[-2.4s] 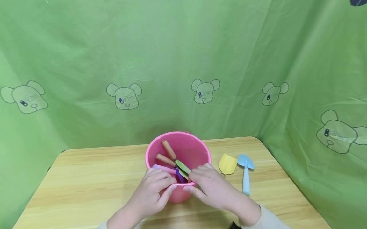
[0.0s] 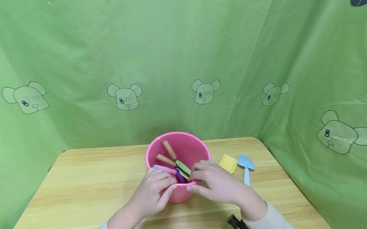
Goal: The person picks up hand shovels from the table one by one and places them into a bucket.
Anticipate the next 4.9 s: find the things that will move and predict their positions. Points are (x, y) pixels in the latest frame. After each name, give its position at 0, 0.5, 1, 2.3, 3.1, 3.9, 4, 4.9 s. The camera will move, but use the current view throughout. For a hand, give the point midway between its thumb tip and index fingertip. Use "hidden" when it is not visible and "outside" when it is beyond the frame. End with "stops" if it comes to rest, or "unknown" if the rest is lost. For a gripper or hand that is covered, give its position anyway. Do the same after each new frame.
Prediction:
right hand: (197, 186) (206, 177) (220, 173) (223, 183) (224, 188) stops

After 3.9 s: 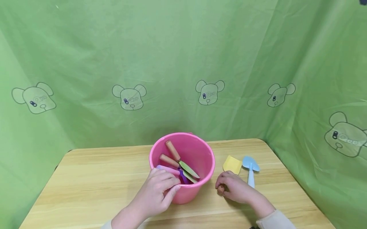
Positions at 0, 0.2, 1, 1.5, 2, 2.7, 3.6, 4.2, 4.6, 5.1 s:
yellow shovel with wooden handle: (229, 172) (229, 173) (226, 175) (226, 182) (226, 180) (225, 180) (235, 163) (238, 147) (237, 142) (222, 140)
right hand: (227, 188) (227, 187) (226, 188) (225, 184) (229, 175) (237, 164) (249, 146) (256, 128) (255, 123) (239, 120)

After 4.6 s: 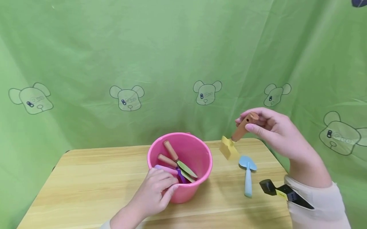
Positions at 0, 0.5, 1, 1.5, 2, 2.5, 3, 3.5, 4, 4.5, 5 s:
yellow shovel with wooden handle: (233, 141) (218, 139) (199, 146) (193, 153) (186, 163) (182, 171) (179, 175) (179, 177) (179, 174) (181, 172) (182, 172)
right hand: (251, 123) (235, 120) (214, 126) (206, 134) (199, 143) (191, 151) (186, 156) (184, 160) (184, 155) (186, 151) (187, 151)

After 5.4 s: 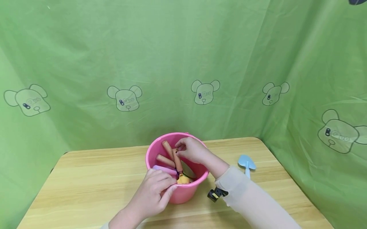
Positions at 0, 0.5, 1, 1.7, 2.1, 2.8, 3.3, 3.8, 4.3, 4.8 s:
right hand: (185, 150) (188, 146) (196, 146) (205, 148) (210, 150) (228, 154) (234, 161) (242, 172) (250, 183) (255, 190)

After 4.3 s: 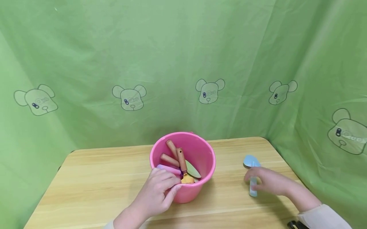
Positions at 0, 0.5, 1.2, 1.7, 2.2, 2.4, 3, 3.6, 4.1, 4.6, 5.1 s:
light blue plastic shovel: (253, 172) (253, 172) (254, 172) (252, 172) (246, 173) (244, 174) (237, 178) (234, 180) (231, 179) (225, 175) (229, 172)
right hand: (255, 183) (261, 191) (262, 188) (256, 187) (249, 186) (246, 183) (242, 179) (238, 172) (238, 164) (240, 159) (244, 152)

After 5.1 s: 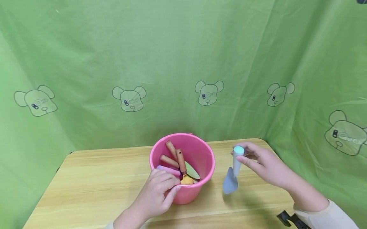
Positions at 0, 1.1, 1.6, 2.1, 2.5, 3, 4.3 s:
light blue plastic shovel: (235, 173) (240, 154) (238, 148) (232, 146) (227, 144) (221, 144) (201, 153)
right hand: (244, 153) (252, 131) (252, 126) (248, 123) (242, 123) (234, 127) (209, 147)

